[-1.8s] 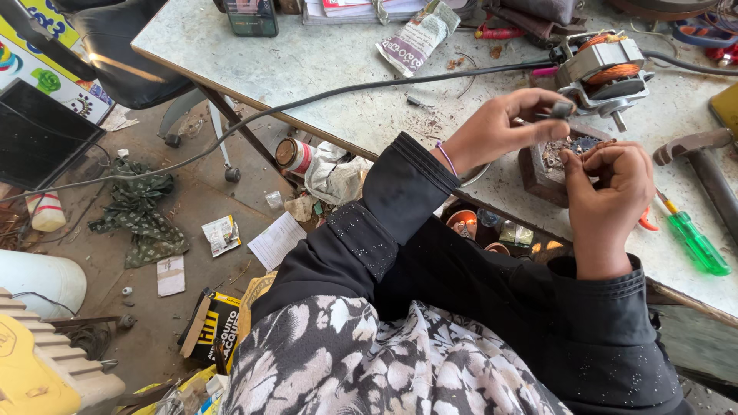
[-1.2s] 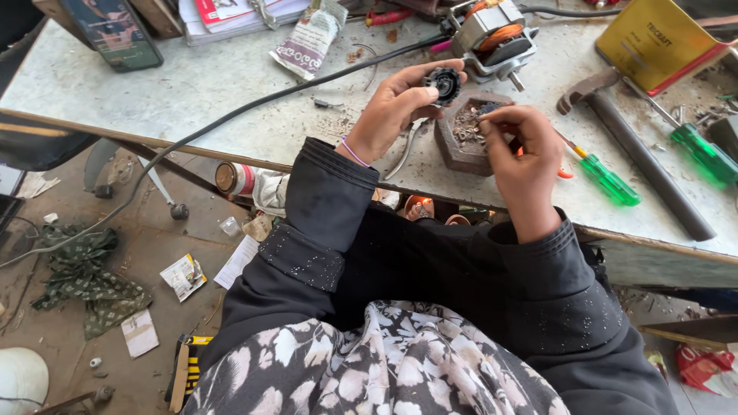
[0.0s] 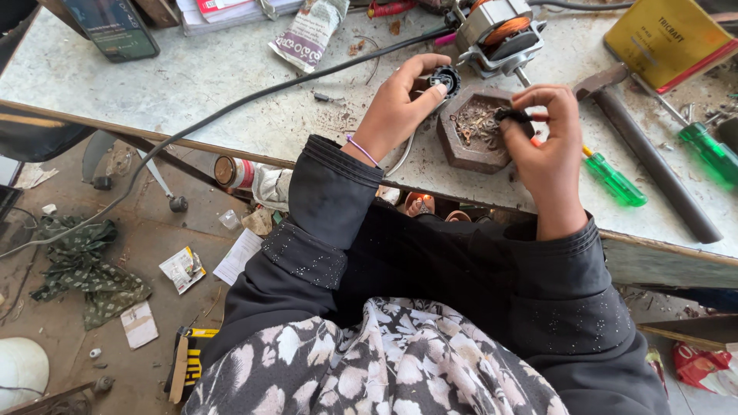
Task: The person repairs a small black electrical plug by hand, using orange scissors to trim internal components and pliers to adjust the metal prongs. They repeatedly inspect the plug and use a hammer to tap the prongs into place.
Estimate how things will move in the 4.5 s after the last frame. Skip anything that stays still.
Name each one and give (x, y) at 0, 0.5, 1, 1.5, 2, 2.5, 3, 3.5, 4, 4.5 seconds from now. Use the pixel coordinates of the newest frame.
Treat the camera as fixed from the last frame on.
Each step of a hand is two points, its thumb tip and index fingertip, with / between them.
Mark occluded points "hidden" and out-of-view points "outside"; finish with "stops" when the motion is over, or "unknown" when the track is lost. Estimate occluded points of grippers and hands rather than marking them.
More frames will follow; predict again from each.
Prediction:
round black plastic housing cap: (444, 81) (434, 58) stops
black plug disc with metal prongs: (512, 115) (521, 120) (507, 119) (512, 117) (498, 113) (502, 112) (503, 105) (495, 109) (463, 168) (464, 211)
left hand: (441, 91)/(445, 63) (468, 125)/(465, 109) (458, 121)/(457, 115) (461, 119)/(455, 113) (467, 108)/(465, 111) (448, 115)/(445, 105) outside outside (460, 193)/(461, 146) (449, 220)/(453, 203)
right hand: (508, 124)/(522, 107) (521, 120)/(543, 108) (508, 117)/(523, 102) (512, 108)/(525, 92) (499, 106)/(513, 94) (503, 105)/(518, 89) (503, 111)/(518, 97) (500, 115)/(516, 105) (474, 171)/(487, 141) (484, 211)/(485, 205)

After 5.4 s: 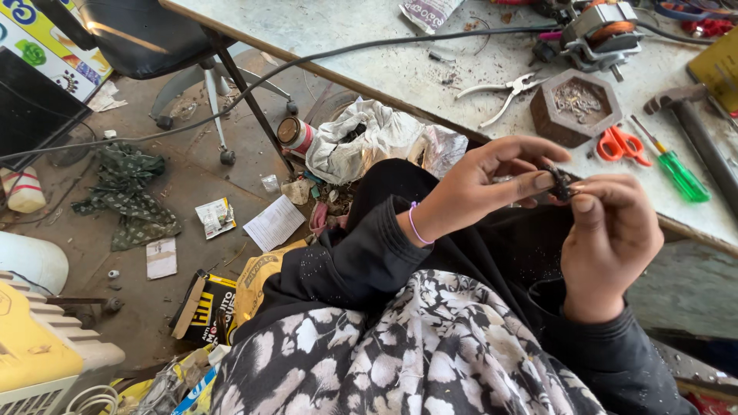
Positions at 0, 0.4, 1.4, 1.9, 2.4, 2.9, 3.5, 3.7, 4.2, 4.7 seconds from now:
black plug disc with metal prongs: (558, 183) (552, 176) (548, 177) (534, 176) (539, 171) (521, 185) (533, 206) (529, 220) (531, 181) (526, 174)
left hand: (542, 188)/(560, 169) (535, 190)/(554, 154) (532, 182)/(557, 156) (524, 182)/(544, 157) (535, 186)/(552, 145) (532, 200)/(533, 181) (528, 216)/(535, 203) (521, 227)/(530, 215) (537, 200)/(550, 158) (528, 187)/(535, 161)
right hand: (577, 194)/(576, 198) (544, 192)/(556, 187) (537, 201)/(558, 192) (531, 193)/(541, 190) (541, 194)/(552, 189) (529, 209)/(538, 193) (554, 206)/(543, 204) (545, 216)/(533, 218) (549, 186)/(542, 183) (537, 191)/(540, 174)

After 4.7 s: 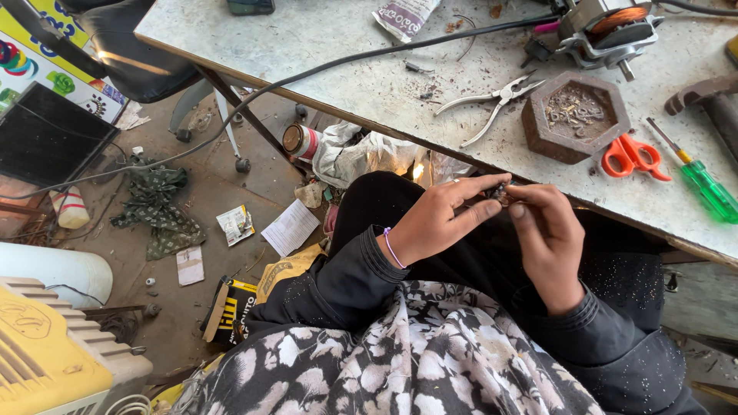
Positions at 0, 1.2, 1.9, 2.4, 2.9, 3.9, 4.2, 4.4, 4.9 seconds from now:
black plug disc with metal prongs: (497, 191) (484, 207) (506, 215) (505, 213) (506, 226) (515, 224) (517, 224) (528, 235) (573, 262)
left hand: (495, 207)/(505, 178) (481, 199)/(501, 191) (497, 216)/(513, 203) (498, 217)/(516, 204) (494, 217)/(521, 206) (501, 231)/(526, 207) (504, 233)/(527, 207) (510, 244)/(537, 220) (545, 267)/(581, 251)
right hand: (512, 208)/(514, 189) (495, 214)/(495, 204) (512, 217)/(527, 217) (505, 226)/(508, 229) (509, 231)/(511, 197) (517, 232)/(509, 210) (518, 231)/(511, 208) (529, 246)/(524, 219) (574, 270)/(567, 261)

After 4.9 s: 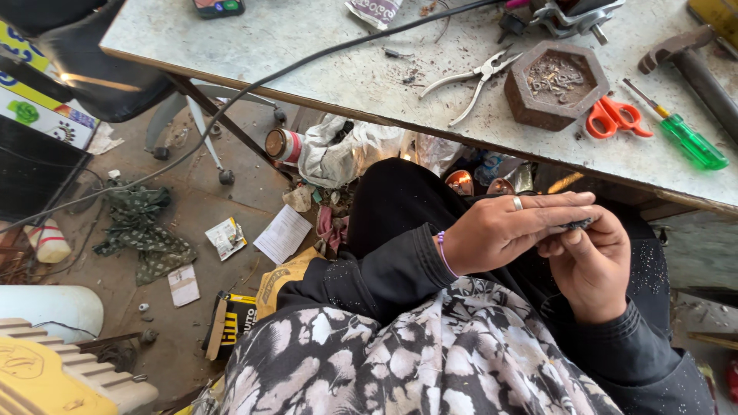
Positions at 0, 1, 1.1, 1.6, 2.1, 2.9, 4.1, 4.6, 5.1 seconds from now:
black plug disc with metal prongs: (577, 224) (564, 219) (564, 219) (558, 211) (550, 209) (551, 218) (541, 211) (538, 209) (539, 219)
left hand: (551, 231)/(585, 209) (553, 225)/(575, 201) (555, 223)/(575, 201) (548, 218)/(569, 198) (545, 212)/(563, 192) (543, 221)/(555, 212) (532, 210)/(551, 199) (534, 210)/(554, 194) (530, 216)/(553, 207)
right hand: (576, 232)/(569, 225) (565, 227)/(556, 212) (565, 228)/(557, 216) (577, 212)/(549, 219) (555, 221)/(546, 217) (536, 224)/(558, 199) (531, 227)/(549, 216) (536, 223)/(549, 215) (544, 225)/(524, 204)

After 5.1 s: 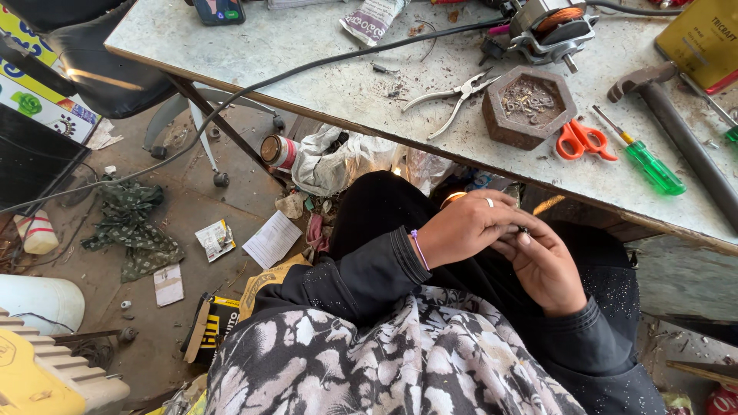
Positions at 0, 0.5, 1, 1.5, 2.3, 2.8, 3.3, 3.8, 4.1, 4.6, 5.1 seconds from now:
left hand: (510, 227)/(532, 219) (515, 237)/(540, 229) (516, 238)/(539, 232) (518, 226)/(535, 214) (519, 241)/(534, 226) (513, 231)/(527, 220) (515, 238)/(527, 226) (511, 225)/(525, 210) (507, 225)/(526, 215) (512, 231)/(532, 219) (512, 239)/(526, 214)
right hand: (525, 236)/(507, 216) (522, 245)/(506, 222) (516, 248)/(507, 225) (511, 252)/(542, 216) (549, 236)/(549, 233) (568, 227)/(557, 220) (549, 225)/(542, 225) (525, 234)/(516, 235) (527, 235)/(514, 238) (532, 238)/(524, 246) (520, 253)/(513, 250)

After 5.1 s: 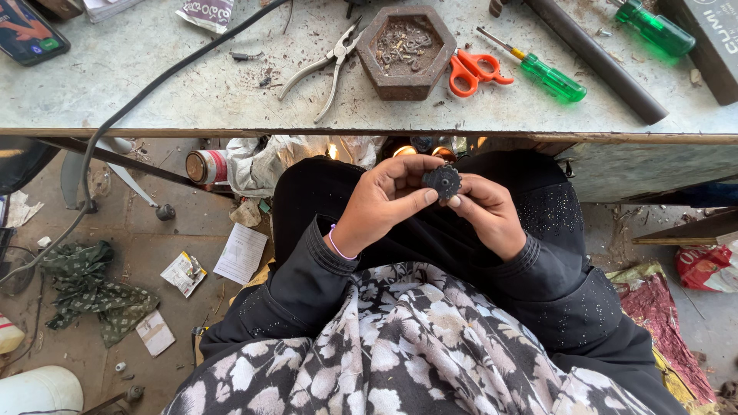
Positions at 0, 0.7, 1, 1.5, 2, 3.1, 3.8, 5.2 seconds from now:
black plug disc with metal prongs: (442, 182) (420, 195) (409, 198) (411, 184) (400, 178) (408, 187) (416, 189) (390, 139)
left hand: (432, 195)/(442, 163) (407, 195)/(419, 180) (385, 198)/(397, 189) (392, 189)/(404, 165) (385, 181)/(393, 161) (388, 182)/(391, 172) (403, 187)/(404, 176) (375, 148)/(388, 119)
right hand: (452, 202)/(445, 201) (450, 200)/(441, 201) (450, 204)/(445, 212) (445, 203)/(439, 199) (447, 207)/(442, 195) (456, 212)/(458, 208) (452, 221)/(451, 205) (463, 198)/(446, 168)

